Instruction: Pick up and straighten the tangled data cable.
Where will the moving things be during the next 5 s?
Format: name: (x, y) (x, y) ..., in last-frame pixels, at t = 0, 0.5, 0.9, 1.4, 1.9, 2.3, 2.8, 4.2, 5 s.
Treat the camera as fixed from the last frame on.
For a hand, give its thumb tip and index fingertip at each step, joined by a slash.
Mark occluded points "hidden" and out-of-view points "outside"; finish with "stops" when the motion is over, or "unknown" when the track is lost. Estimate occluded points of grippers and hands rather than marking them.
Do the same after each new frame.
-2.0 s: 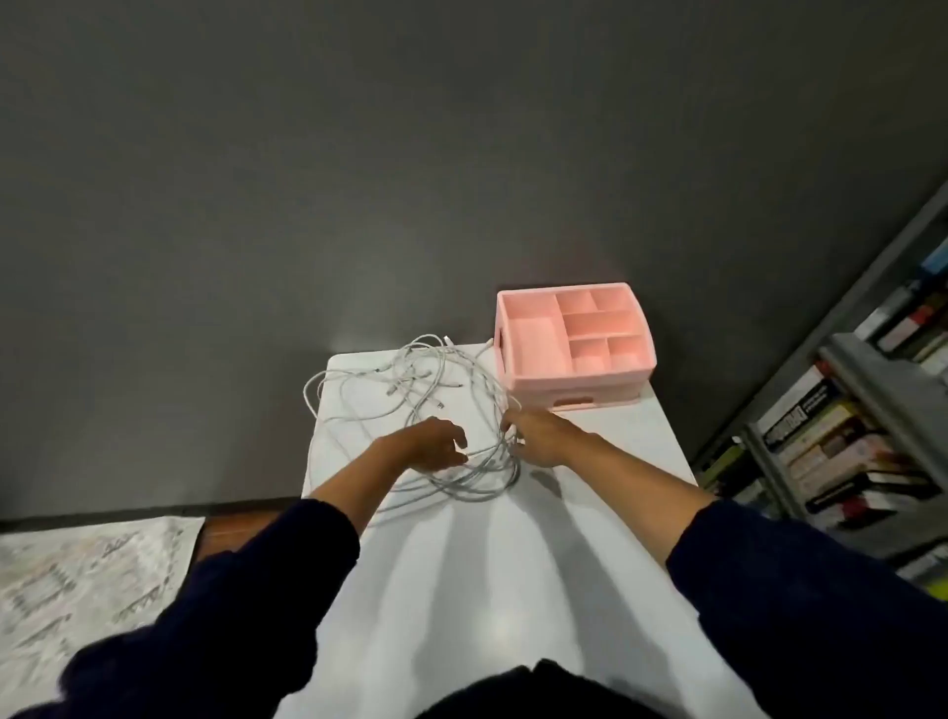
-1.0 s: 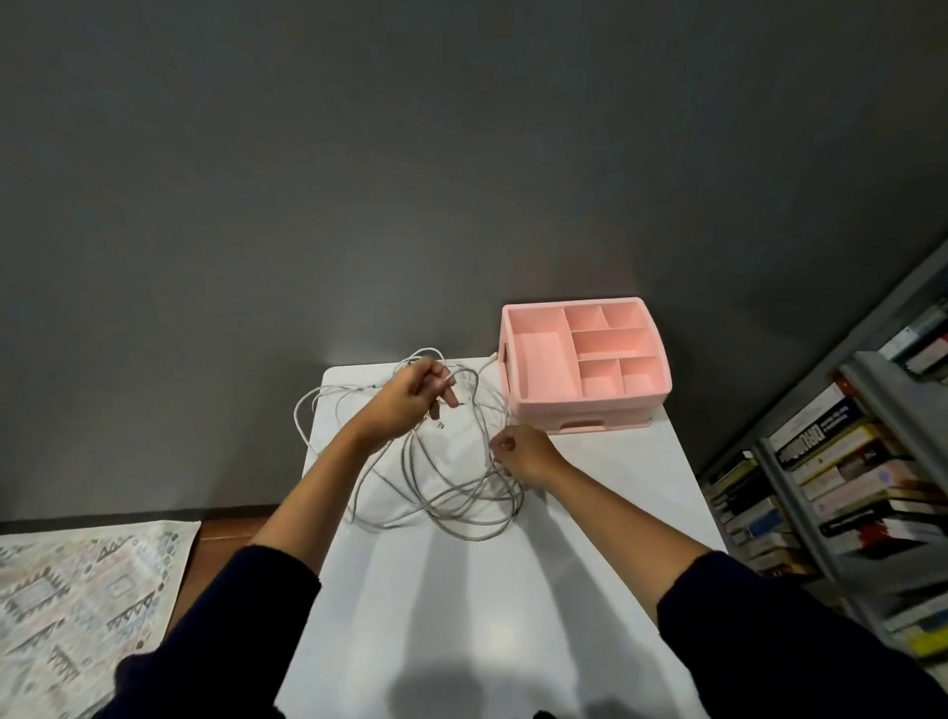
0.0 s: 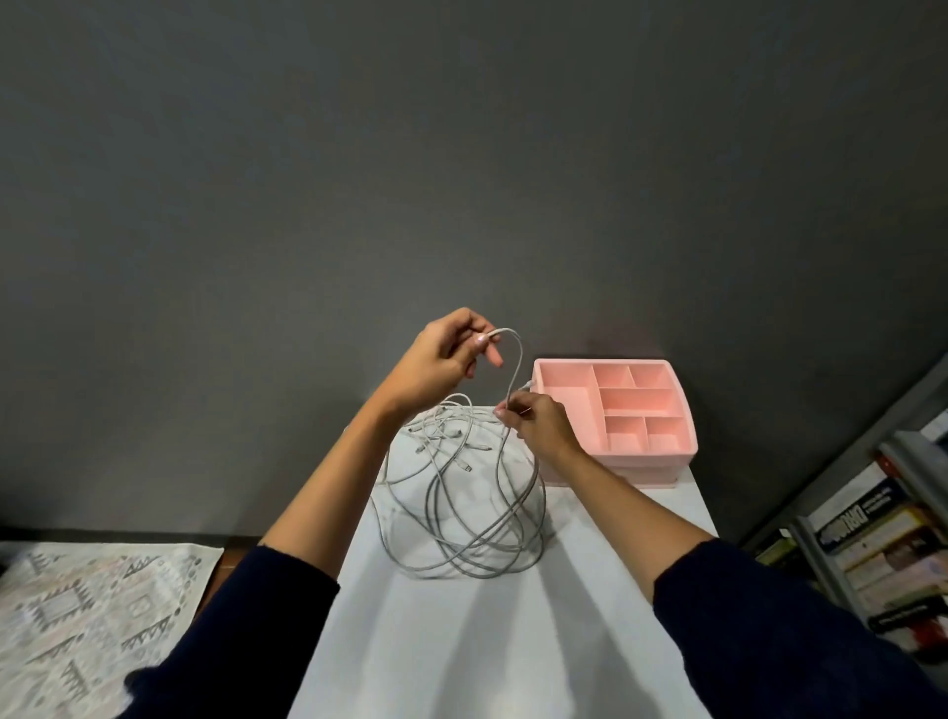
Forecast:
light grey data cable: (501, 452) (502, 451) (467, 427) (435, 493) (496, 595) (502, 662) (424, 647) (454, 688) (368, 578)
left hand: (483, 336)/(492, 341) (461, 327)/(473, 331) (437, 293)/(449, 295) (447, 345)/(457, 348) (464, 425)/(489, 460) (381, 394)/(400, 391) (296, 418)/(313, 448) (381, 473)/(388, 485) (374, 395)/(350, 389)
right hand: (498, 413)/(499, 417) (504, 437)/(507, 437) (492, 422)/(484, 432) (542, 374)/(500, 397) (519, 412)/(496, 436) (508, 531)/(497, 567) outside (430, 551)/(417, 529) (469, 417)/(452, 422)

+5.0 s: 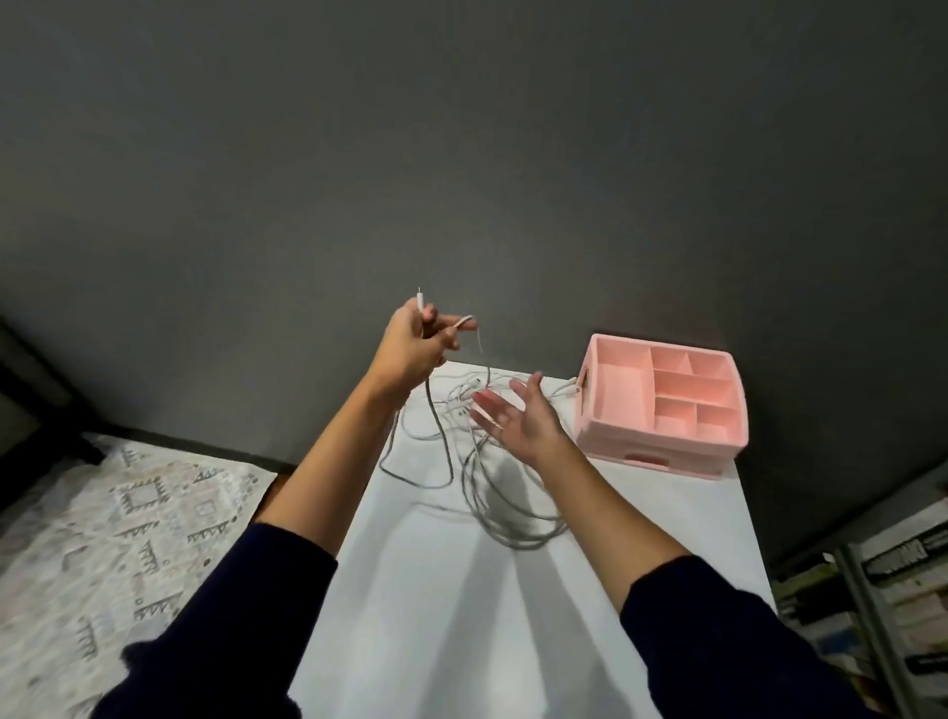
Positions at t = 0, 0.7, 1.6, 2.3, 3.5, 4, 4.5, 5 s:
light grey data cable: (422, 485) (404, 445) (521, 654) (498, 646) (505, 648) (585, 671) (592, 541) (599, 561)
left hand: (445, 331)/(427, 320) (462, 433)/(459, 403) (578, 428)/(576, 453) (536, 401)/(551, 416) (410, 357)/(427, 369) (387, 363)/(406, 373) (388, 375)/(406, 383) (410, 374)/(428, 391)
right hand: (525, 371)/(508, 374) (584, 405)/(571, 400) (753, 623)/(751, 615) (539, 440)/(526, 471) (537, 507)/(541, 541) (577, 531)/(585, 565) (633, 564)/(638, 603) (663, 597)/(658, 629)

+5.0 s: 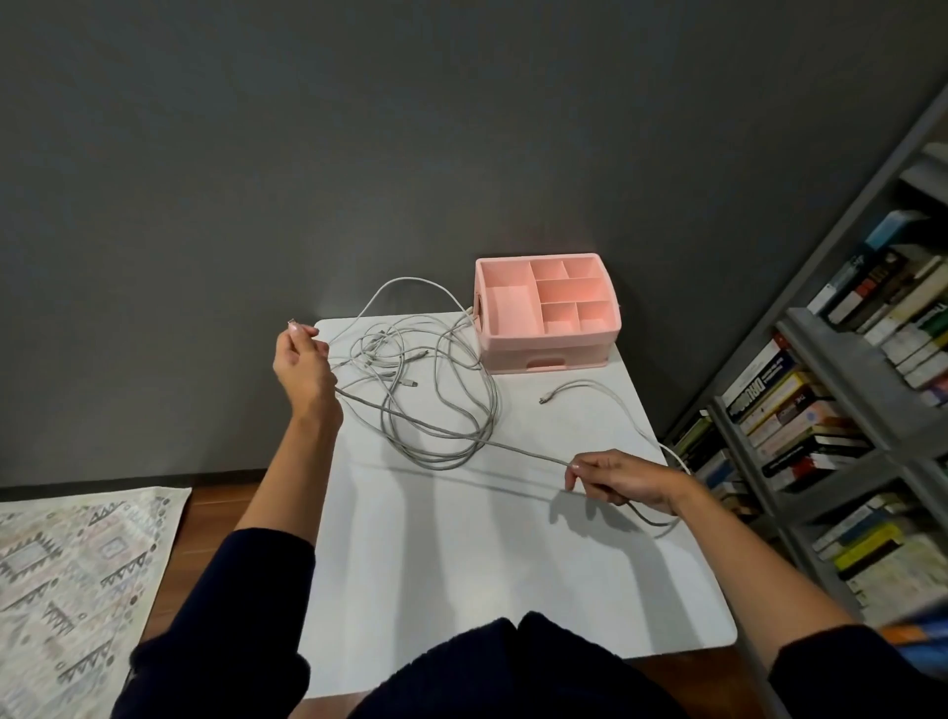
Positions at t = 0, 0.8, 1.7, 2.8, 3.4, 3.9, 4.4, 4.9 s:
light grey data cable: (511, 449) (516, 463) (488, 402) (490, 402) (505, 408) (522, 441) (524, 447) (474, 464)
left hand: (292, 325)/(316, 337) (511, 444)/(511, 467) (407, 373)/(406, 389) (353, 385)/(353, 399) (344, 386)/(345, 402) (393, 409)/(391, 425) (449, 410)/(448, 426) (354, 380)/(366, 401)
right hand: (570, 465)/(570, 491) (520, 457)/(529, 487) (574, 406)/(585, 434) (632, 403)/(643, 432) (660, 417)/(653, 434) (684, 462)/(672, 476) (551, 440)/(546, 439) (521, 455)/(512, 467)

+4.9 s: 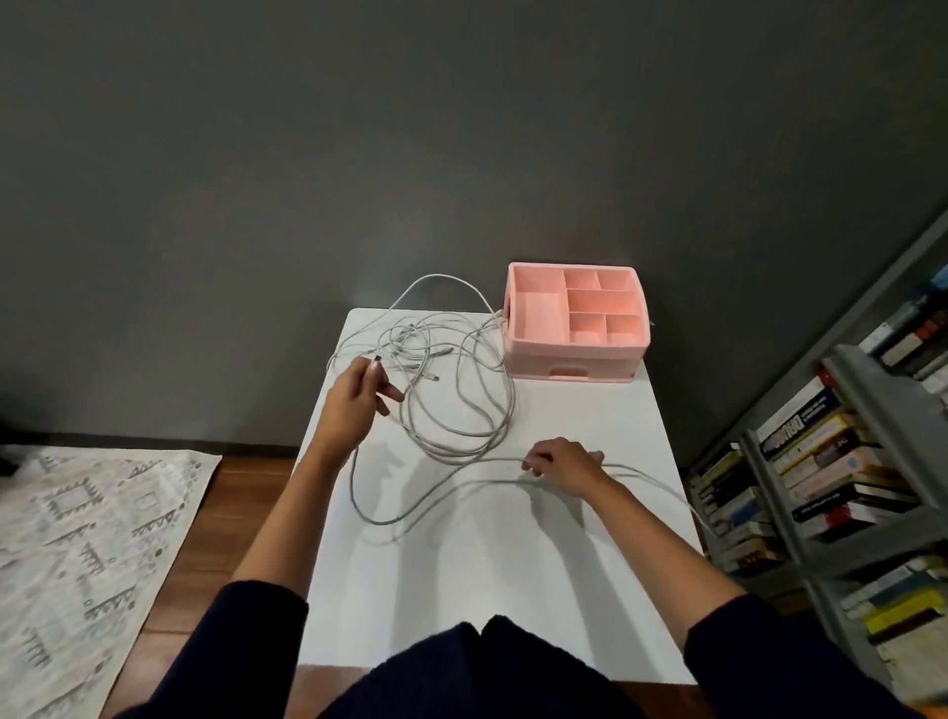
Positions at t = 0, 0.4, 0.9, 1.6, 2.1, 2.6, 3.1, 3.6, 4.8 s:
light grey data cable: (481, 460) (454, 493) (455, 517) (441, 481) (438, 480) (460, 474) (501, 478) (499, 488) (503, 445)
light grey data cable: hidden hidden hidden (477, 349) (477, 349) (467, 379) (467, 368) (460, 426) (451, 396)
left hand: (375, 364)/(384, 385) (329, 347)/(345, 363) (271, 371)/(285, 384) (283, 373)/(304, 383) (310, 386)/(330, 392) (344, 376)/(363, 377) (379, 361)/(395, 361) (405, 361)/(421, 357) (307, 337)/(322, 347)
right hand: (530, 459)/(520, 469) (382, 470)/(383, 449) (375, 473)/(372, 494) (416, 413)/(422, 428) (422, 352)/(424, 330) (433, 320)/(425, 325) (444, 239)/(430, 247) (432, 388)/(433, 393) (503, 387)/(494, 401)

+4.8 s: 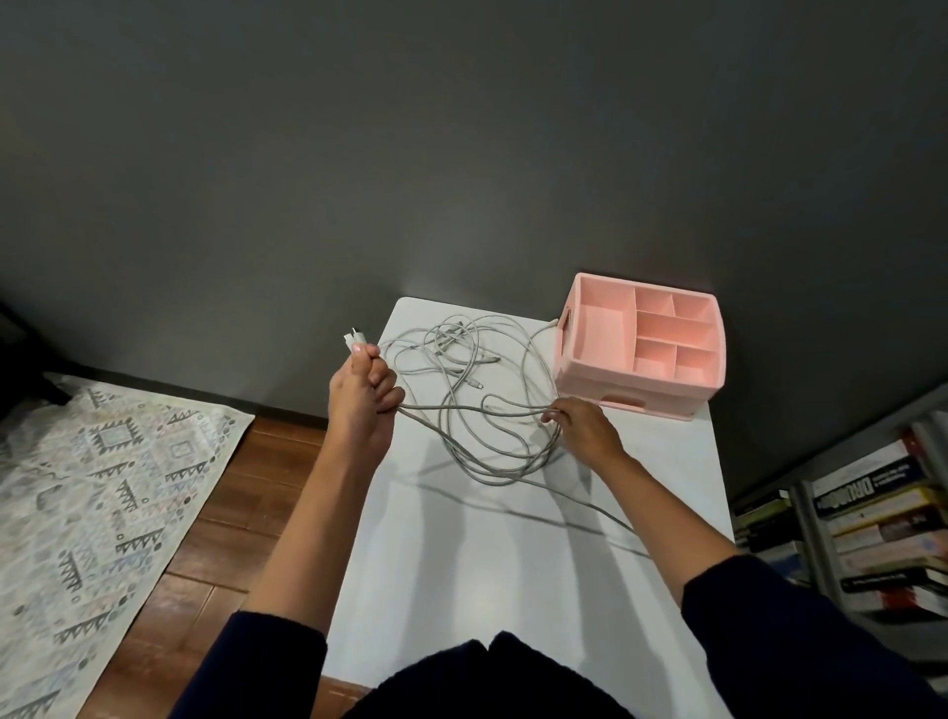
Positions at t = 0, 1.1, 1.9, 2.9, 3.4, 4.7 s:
light grey data cable: (555, 491) (527, 582) (513, 561) (499, 577) (513, 559) (485, 543)
light grey data cable: (496, 412) (477, 457) (467, 377) (491, 364) (498, 410) (445, 542)
left hand: (360, 341)/(375, 356) (456, 402)/(460, 427) (424, 397)/(420, 419) (426, 433)/(421, 455) (415, 415)/(413, 437) (413, 362)/(426, 380)
right hand: (554, 412)/(542, 425) (486, 441)/(502, 430) (512, 276)/(501, 273) (514, 239)/(505, 209) (592, 281)/(582, 274) (398, 465)/(432, 475)

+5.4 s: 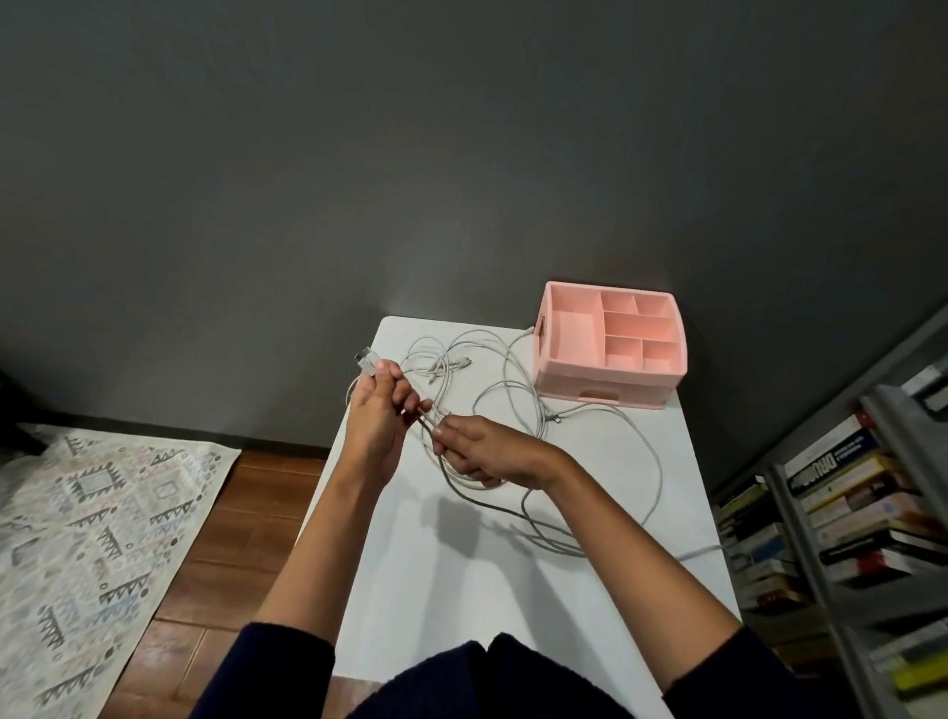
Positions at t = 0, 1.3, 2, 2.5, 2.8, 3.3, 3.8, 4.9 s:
light grey data cable: (518, 514) (501, 503) (514, 501) (517, 505) (525, 513) (576, 533) (594, 507) (588, 499)
light grey data cable: (545, 540) (516, 499) (533, 501) (539, 503) (547, 507) (582, 520) (598, 496) (590, 485)
left hand: (382, 358)/(399, 375) (304, 350)/(327, 360) (304, 362)/(324, 373) (281, 364)/(302, 372) (302, 357)/(322, 368) (566, 499)/(568, 502) (543, 465)/(539, 478) (470, 460)/(466, 475)
right hand: (438, 426)/(441, 451) (548, 509)/(552, 541) (578, 525)/(593, 549) (609, 527)/(625, 559) (618, 533)/(637, 563) (594, 518)/(611, 548) (648, 499)/(652, 521) (723, 495)/(740, 526)

